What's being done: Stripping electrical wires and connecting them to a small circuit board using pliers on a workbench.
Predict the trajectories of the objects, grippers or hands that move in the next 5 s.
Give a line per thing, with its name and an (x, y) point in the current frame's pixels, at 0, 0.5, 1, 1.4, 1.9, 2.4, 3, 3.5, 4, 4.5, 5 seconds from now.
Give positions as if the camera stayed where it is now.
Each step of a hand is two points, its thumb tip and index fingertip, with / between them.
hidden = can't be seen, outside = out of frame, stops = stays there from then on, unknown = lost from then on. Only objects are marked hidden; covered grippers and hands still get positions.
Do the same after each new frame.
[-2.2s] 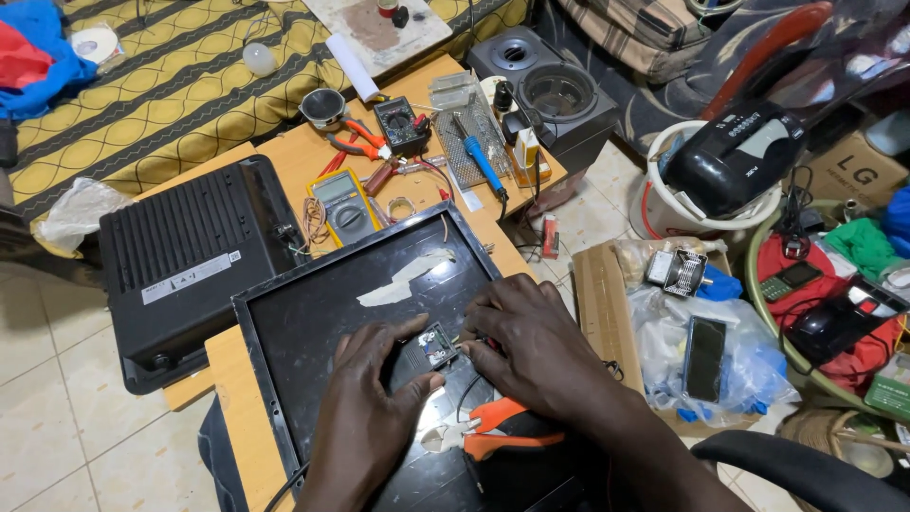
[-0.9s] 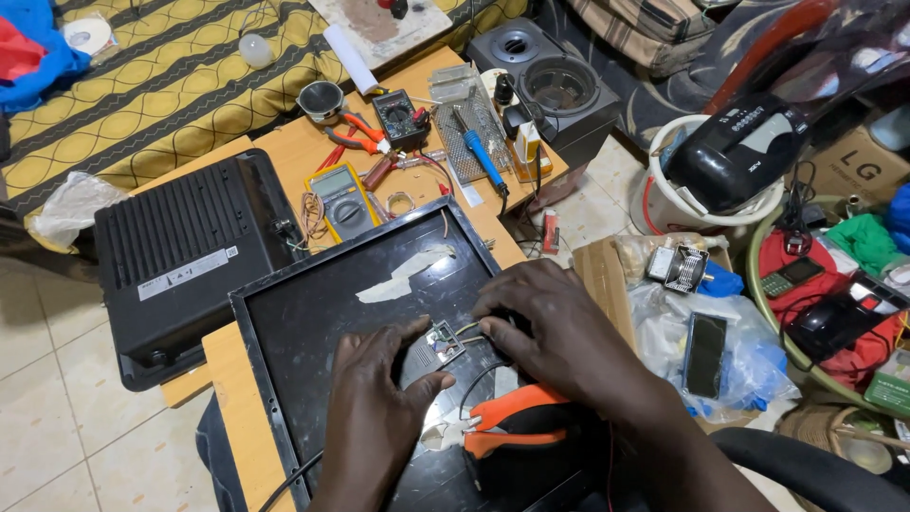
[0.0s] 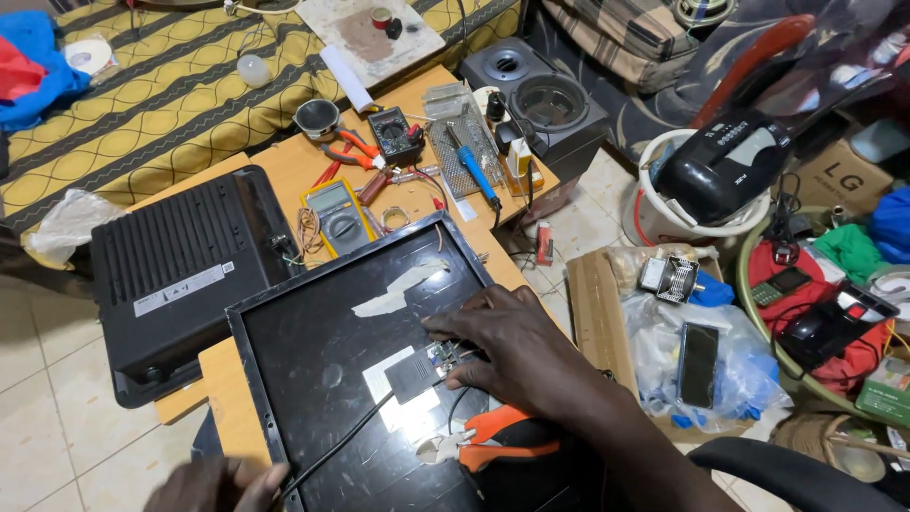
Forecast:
small junction box with circuit board: (429, 364) (424, 355) (424, 367) (441, 359) (443, 357) (451, 355) (458, 350) stops
thick black cable: (320, 458) (278, 424) (304, 441) (351, 472) stops
left hand: (284, 456)/(266, 498) (246, 466)/(246, 451) (379, 417)/(359, 380) (433, 389)/(415, 339) (439, 385)/(421, 344) (447, 385)/(432, 339) (461, 375)/(441, 333) (465, 378)/(442, 327) (427, 389)/(413, 328) (466, 372)/(444, 339) (472, 369)/(451, 334)
right hand: (446, 383)/(424, 325) (440, 380)/(426, 326) (454, 383)/(425, 344) (486, 357)/(476, 327) (474, 368)/(463, 331) (475, 355)/(478, 349) (487, 361)/(471, 327) (481, 355)/(461, 328) (484, 359)/(465, 329) (489, 357)/(482, 333) (489, 356)/(470, 324)

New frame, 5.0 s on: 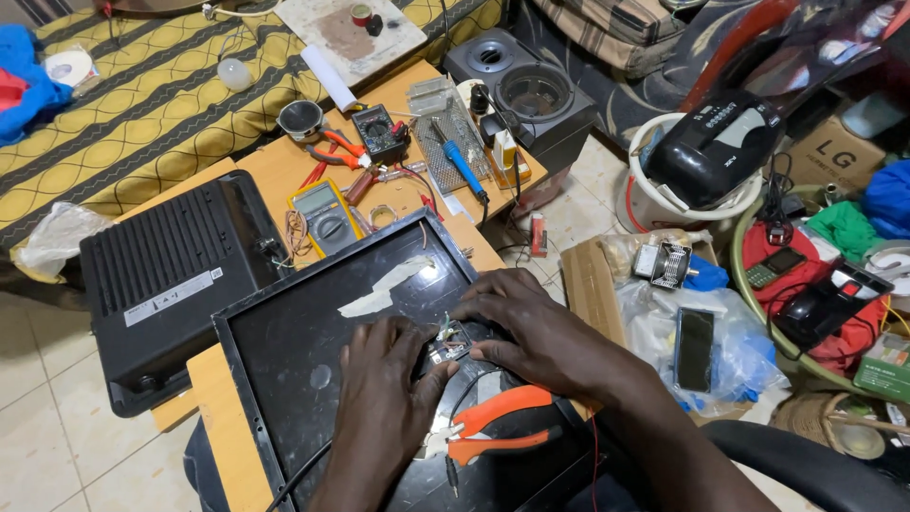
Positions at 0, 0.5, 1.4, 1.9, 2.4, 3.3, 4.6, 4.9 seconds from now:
left hand: (456, 363)/(434, 329) (458, 364)/(435, 322) (461, 359)/(438, 327) (463, 355)/(445, 331) (455, 362)/(437, 325) (446, 368)/(439, 330) (446, 365)/(446, 345) (446, 359)/(442, 347)
right hand: (470, 349)/(451, 318) (474, 346)/(452, 323) (476, 338)/(454, 316) (476, 337)/(459, 319) (477, 341)/(455, 319) (452, 358)/(457, 344) stops

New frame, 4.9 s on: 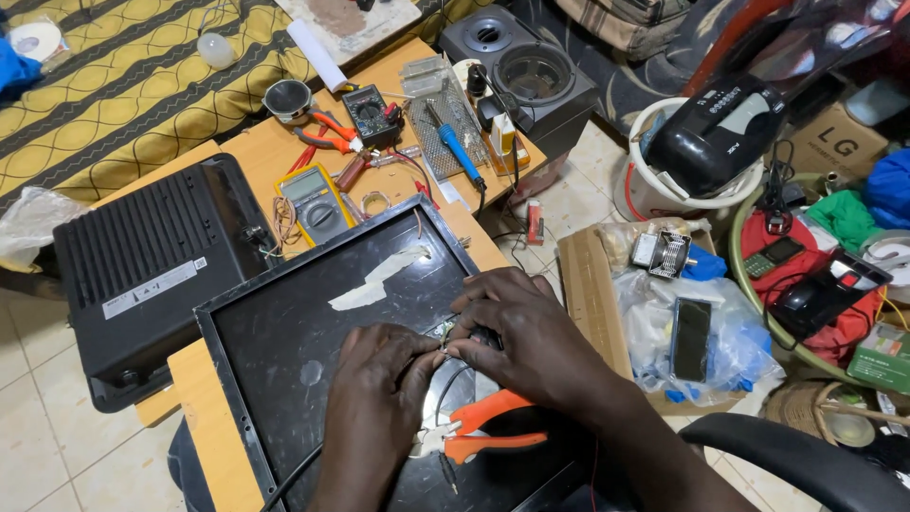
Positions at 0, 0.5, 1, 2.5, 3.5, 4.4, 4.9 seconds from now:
left hand: (441, 357)/(437, 344) (443, 354)/(435, 345) (445, 352)/(437, 342) (440, 352)/(440, 346) (445, 362)/(430, 315) (450, 361)/(432, 330) (452, 361)/(433, 328)
right hand: (451, 352)/(457, 338) (468, 347)/(468, 338) (464, 345)/(453, 339) (477, 335)/(465, 326) (472, 343)/(448, 304) stops

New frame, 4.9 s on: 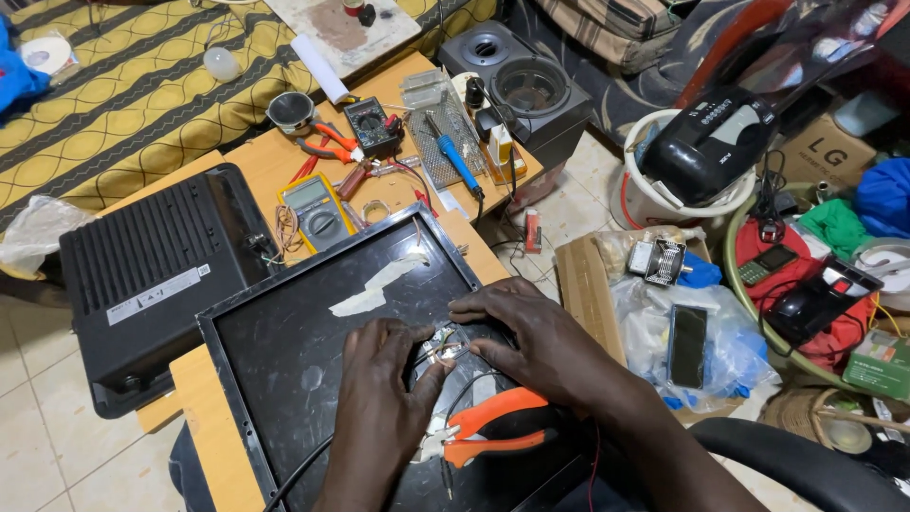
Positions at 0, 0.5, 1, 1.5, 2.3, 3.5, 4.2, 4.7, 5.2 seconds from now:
left hand: (451, 363)/(433, 331) (436, 369)/(430, 332) (438, 367)/(427, 335) (440, 370)/(427, 337) (431, 355)/(437, 348) (419, 339)/(433, 330) (424, 339)/(435, 330) (422, 338)/(429, 330) (422, 337)/(422, 309)
right hand: (474, 347)/(451, 308) (489, 338)/(461, 307) (485, 338)/(461, 312) (492, 344)/(477, 339) (472, 339)/(470, 332) (466, 334)/(460, 323) (460, 332)/(453, 321) (464, 326)/(458, 311) (478, 311)/(472, 297)

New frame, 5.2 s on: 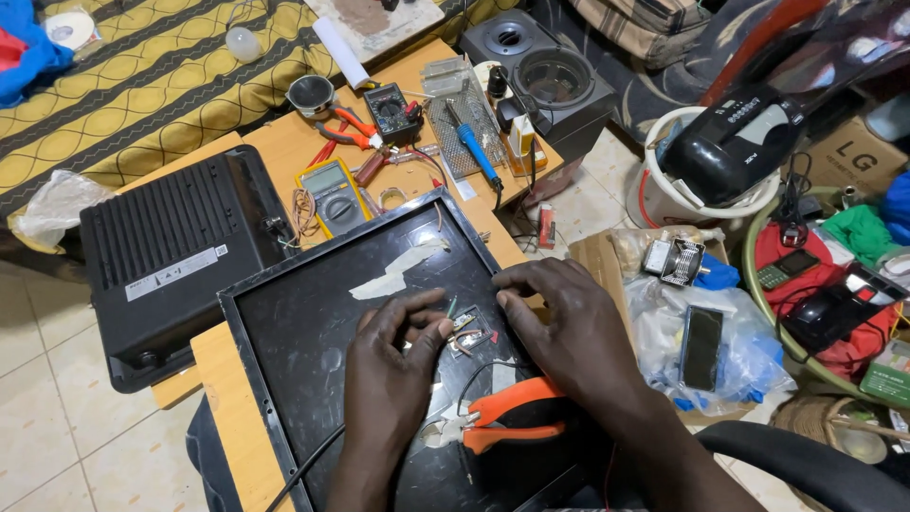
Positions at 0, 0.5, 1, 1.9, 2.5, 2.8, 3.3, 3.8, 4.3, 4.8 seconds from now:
orange-handled cutting pliers: (486, 420) (486, 420) (486, 420) (486, 420) (481, 427) (489, 442) (526, 388) (555, 370) (546, 379) (541, 383)
left hand: (444, 323)/(444, 296) (440, 318)/(461, 306) (454, 341)/(447, 298) (435, 328)/(436, 322) (445, 322)/(446, 313) (434, 348)/(449, 311) (446, 365)/(453, 313) (435, 330)/(449, 313) (460, 359)/(456, 309) (438, 356)/(456, 312)
right hand: (501, 299)/(495, 285) (525, 312)/(524, 307) (534, 350)/(527, 330) (521, 351)/(519, 344) (499, 447)/(490, 399) (498, 449)/(504, 422) (530, 435)/(532, 372) (582, 374)/(523, 374) (544, 393)/(515, 385) (531, 400)/(513, 412)

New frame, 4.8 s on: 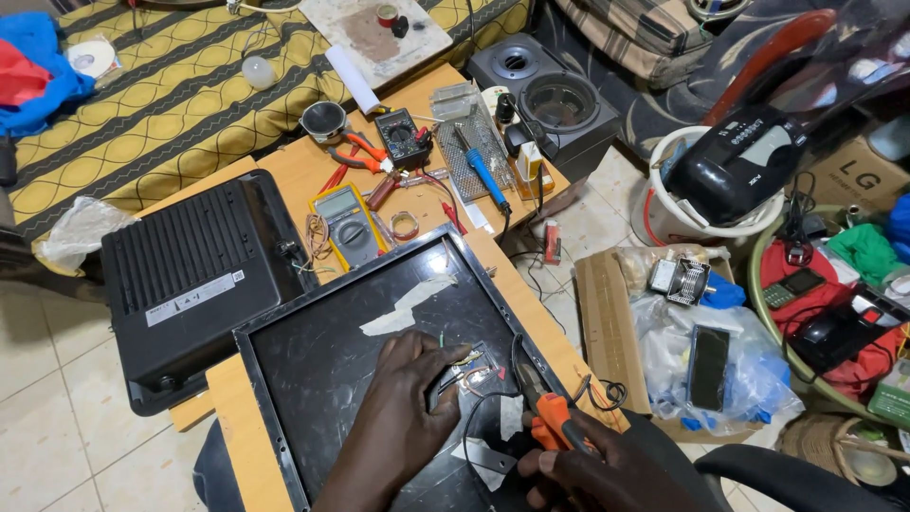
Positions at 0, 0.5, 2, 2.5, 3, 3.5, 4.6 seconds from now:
orange-handled cutting pliers: (552, 417) (540, 425) (503, 415) (504, 404) (502, 408) (500, 417) (519, 448)
left hand: (451, 389)/(468, 345) (458, 368)/(461, 362) (460, 358)/(462, 358) (462, 357)/(464, 356) (460, 357)/(462, 359) (457, 362)/(461, 360) (457, 373)/(457, 361)
right hand: (543, 437)/(524, 446) (553, 459)/(524, 440) (504, 443)/(476, 435) (510, 434)/(483, 424) (504, 438)/(483, 436) (504, 444)/(476, 430) (483, 461)/(507, 501)

